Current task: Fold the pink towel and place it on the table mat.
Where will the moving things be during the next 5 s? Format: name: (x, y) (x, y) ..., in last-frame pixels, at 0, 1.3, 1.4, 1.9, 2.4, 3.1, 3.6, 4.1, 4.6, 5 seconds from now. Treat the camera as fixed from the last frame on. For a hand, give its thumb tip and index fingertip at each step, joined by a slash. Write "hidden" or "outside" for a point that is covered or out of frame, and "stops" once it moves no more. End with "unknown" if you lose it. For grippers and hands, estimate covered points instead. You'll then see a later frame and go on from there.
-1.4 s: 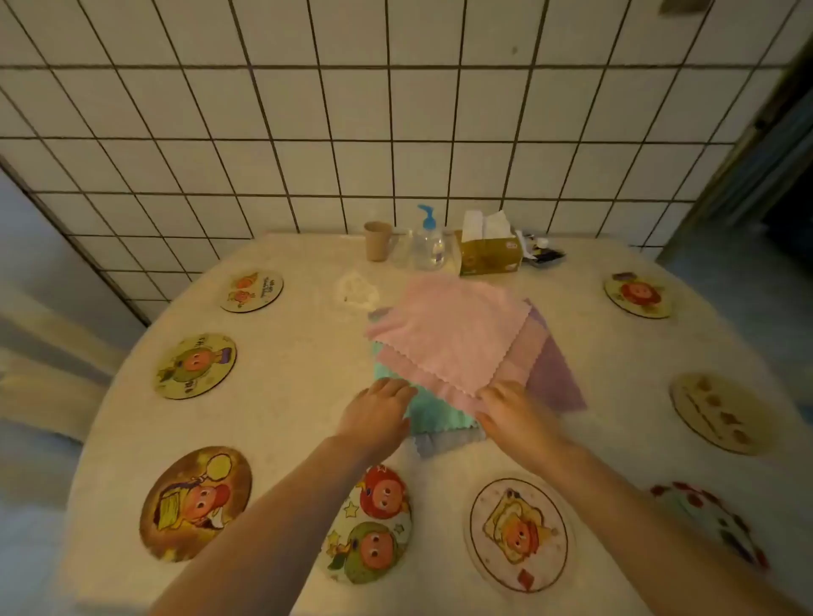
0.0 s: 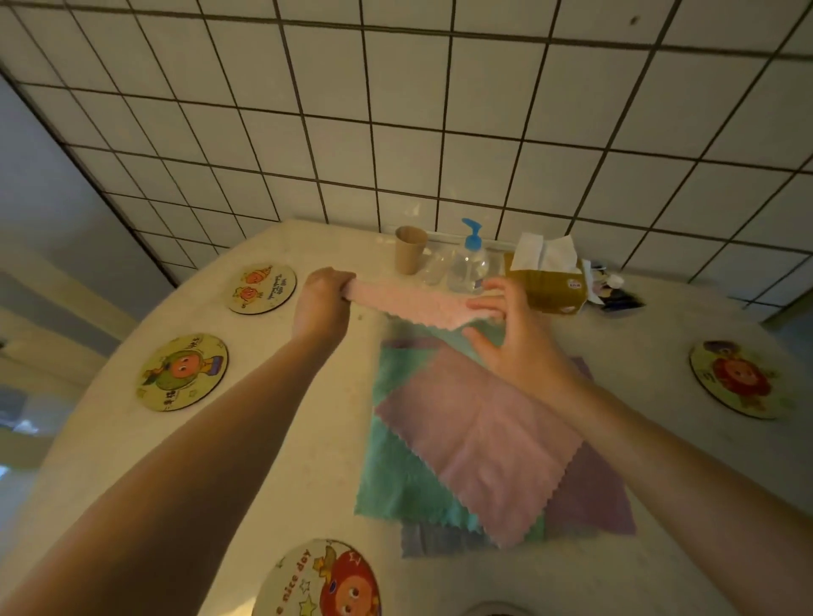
pink and green towel: (417, 305) (206, 531) (220, 516) (241, 489) (237, 485) (247, 420) (244, 415) (239, 417) (232, 500) (218, 522)
left hand: (336, 296)/(352, 280) (116, 522)/(91, 541) (138, 493)/(124, 511) (165, 459)/(165, 461) (180, 453)/(168, 443) (171, 381)/(169, 363) (188, 475)/(201, 437) (213, 479)/(222, 436) (222, 571)/(258, 523) (194, 585)/(228, 547)
right hand: (462, 330)/(479, 286) (308, 518)/(325, 525) (320, 490)/(331, 506) (341, 455)/(344, 464) (326, 445)/(333, 421) (331, 411)/(338, 392) (322, 512)/(285, 480) (321, 486)/(282, 465) (303, 521)/(259, 501) (320, 538)/(265, 523)

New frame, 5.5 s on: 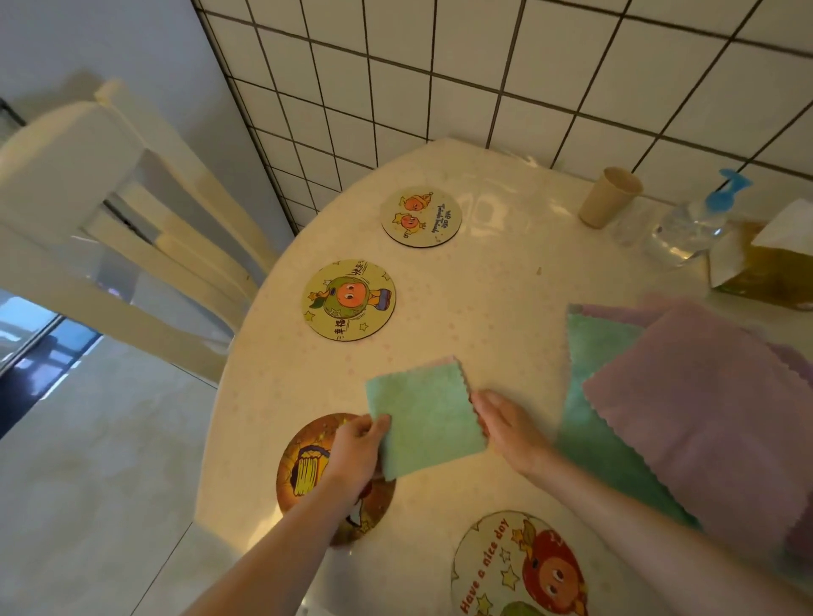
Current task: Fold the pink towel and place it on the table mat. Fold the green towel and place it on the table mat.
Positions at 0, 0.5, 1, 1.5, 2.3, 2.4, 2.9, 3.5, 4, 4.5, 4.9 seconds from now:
pink and green towel: (426, 417) (422, 417) (426, 419) (422, 410) (418, 217) stops
pink and green towel: (711, 422) (711, 422) (711, 422) (711, 422) (711, 422) (711, 422) (711, 422) (711, 422) (711, 422) (665, 392) (692, 369)
left hand: (387, 415)/(398, 428) (385, 412)/(385, 446) (402, 432)/(370, 432) (397, 430)/(382, 432) (383, 199)/(381, 191) (384, 195)/(382, 185) (380, 193)/(374, 183) (465, 296)/(473, 282) (624, 467)/(639, 448) (653, 479)/(678, 444) (616, 368)/(633, 356)
right hand: (470, 394)/(462, 419) (456, 397)/(471, 409) (438, 375)/(441, 341) (439, 374)/(440, 366) (460, 233)/(462, 223) (459, 226)/(463, 219) (465, 227)/(468, 224) (544, 319)/(539, 306) (678, 521)/(700, 511) (741, 504)/(750, 509) outside/(811, 439)

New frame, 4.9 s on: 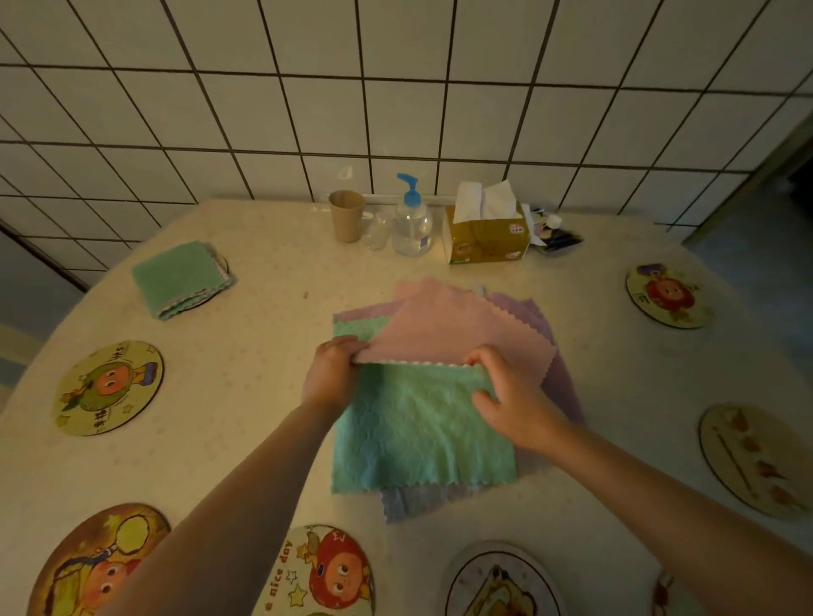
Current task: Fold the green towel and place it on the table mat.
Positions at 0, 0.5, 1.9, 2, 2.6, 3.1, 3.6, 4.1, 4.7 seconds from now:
pink and green towel: (455, 333) (298, 331) (217, 492) (217, 489) (217, 480) (214, 480) (199, 482) (203, 523) (202, 577)
left hand: (351, 361)/(367, 345) (168, 337)/(176, 303) (78, 483)/(85, 491) (84, 476)/(89, 486) (99, 488)/(91, 465) (110, 595)/(125, 534) (110, 579)/(115, 544) (238, 614)/(243, 548) outside/(204, 592)
right hand: (476, 389)/(465, 367) (357, 355)/(337, 338) (276, 441)/(275, 437) (278, 434)/(279, 433) (278, 433)/(289, 411) (304, 555)/(250, 513) (276, 545)/(226, 512) (257, 610)/(239, 611) (304, 548)/(249, 552)

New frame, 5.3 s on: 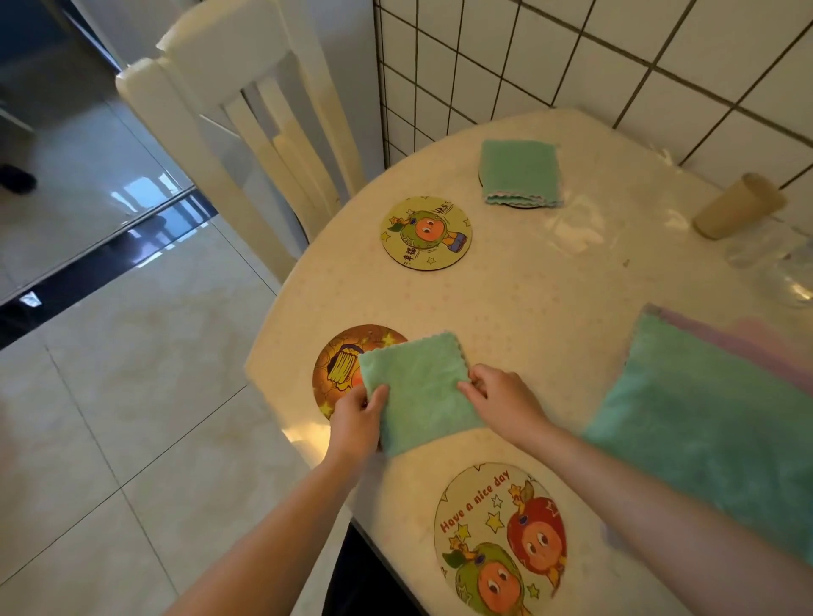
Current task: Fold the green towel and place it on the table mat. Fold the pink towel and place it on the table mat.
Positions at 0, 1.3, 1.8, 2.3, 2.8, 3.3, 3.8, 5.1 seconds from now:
pink and green towel: (420, 391) (423, 362) (412, 247) (426, 238) (425, 236) stops
green and pink towel: (711, 419) (711, 419) (711, 419) (711, 419) (711, 419) (711, 419) (766, 477) outside
left hand: (383, 383)/(393, 389) (378, 389)/(365, 384) (372, 213)/(373, 211) (403, 198)/(402, 191) (394, 194)/(397, 186) (505, 361)/(514, 348) (635, 519)/(661, 493) (644, 385)/(651, 371)
right hand: (459, 382)/(472, 398) (461, 342)/(460, 332) (454, 248)/(457, 245) (456, 255)/(458, 258) (482, 283)/(481, 277) (598, 417)/(592, 404) outside/(745, 613) outside

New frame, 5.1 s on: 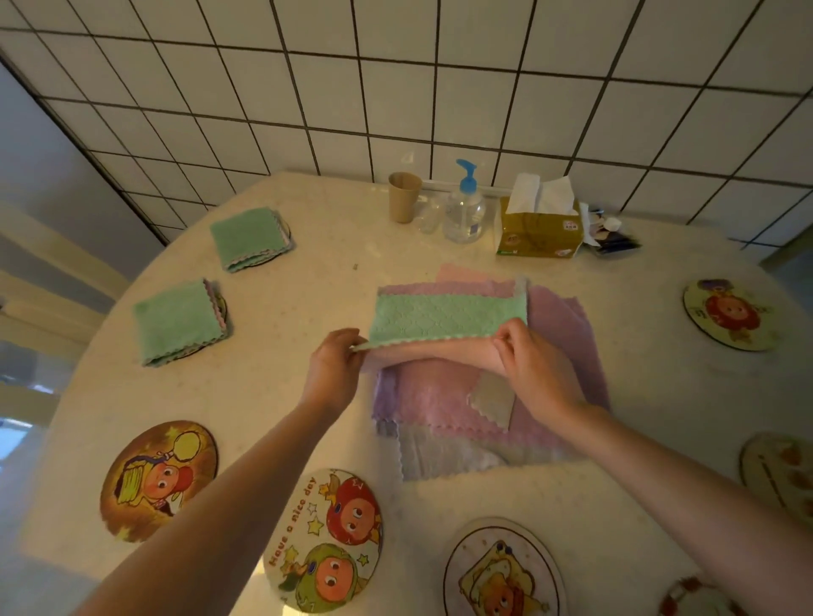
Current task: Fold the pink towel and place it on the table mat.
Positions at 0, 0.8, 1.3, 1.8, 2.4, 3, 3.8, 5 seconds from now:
green and pink towel: (442, 330) (251, 465) (247, 475) (265, 451) (268, 447) (273, 426) (262, 428) (253, 464)
left hand: (355, 353)/(360, 339) (122, 581)/(143, 560) (118, 488)/(114, 490) (166, 415)/(162, 425) (181, 404)/(173, 406) (187, 398)/(190, 382) (171, 495)/(187, 451) (215, 498)/(233, 522)
right hand: (498, 338)/(503, 341) (322, 550)/(290, 539) (310, 485)/(305, 476) (335, 411)/(329, 409) (336, 398)/(336, 398) (327, 406)/(316, 390) (333, 517)/(284, 476) (303, 481)/(280, 466)

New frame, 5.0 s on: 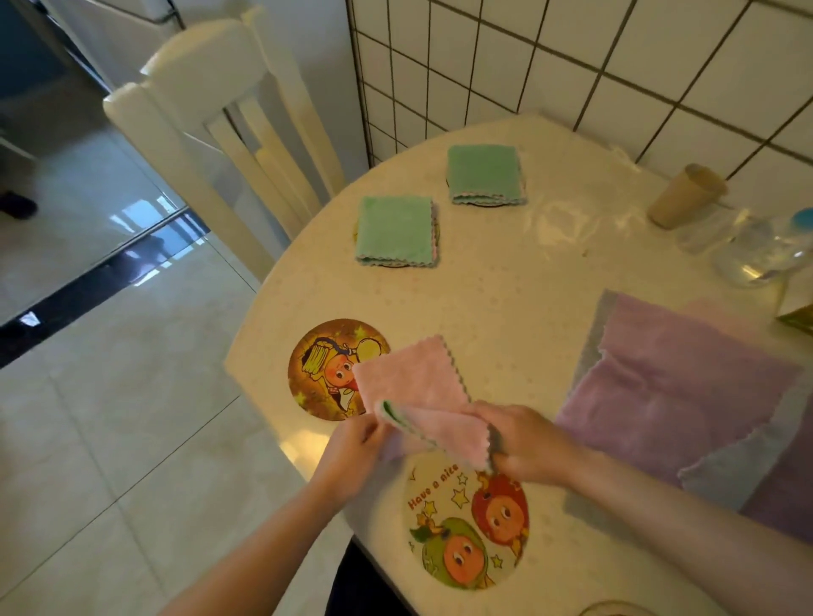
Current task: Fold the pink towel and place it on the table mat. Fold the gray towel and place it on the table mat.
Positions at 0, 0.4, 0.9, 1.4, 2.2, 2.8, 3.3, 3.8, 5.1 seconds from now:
green and pink towel: (422, 400) (412, 393) (408, 390) (408, 393) (341, 365) (334, 365) stops
purple and gray towel: (680, 391) (680, 391) (680, 391) (680, 391) (680, 391) (680, 391) (680, 391) (698, 407) (627, 535)
left hand: (394, 417)/(396, 445) (377, 390)/(386, 411) (389, 401)/(382, 396) (385, 424)/(371, 423) (300, 383)/(294, 381) (296, 387)/(315, 350) (440, 420)/(459, 398) (636, 494)/(657, 454) (494, 527)/(497, 497)
right hand: (474, 448)/(455, 419) (444, 374)/(454, 387) (432, 351)/(439, 356) (427, 344)/(416, 327) (385, 333)/(387, 324) (391, 336)/(397, 325) (560, 432)/(551, 420) (728, 497)/(685, 442) outside

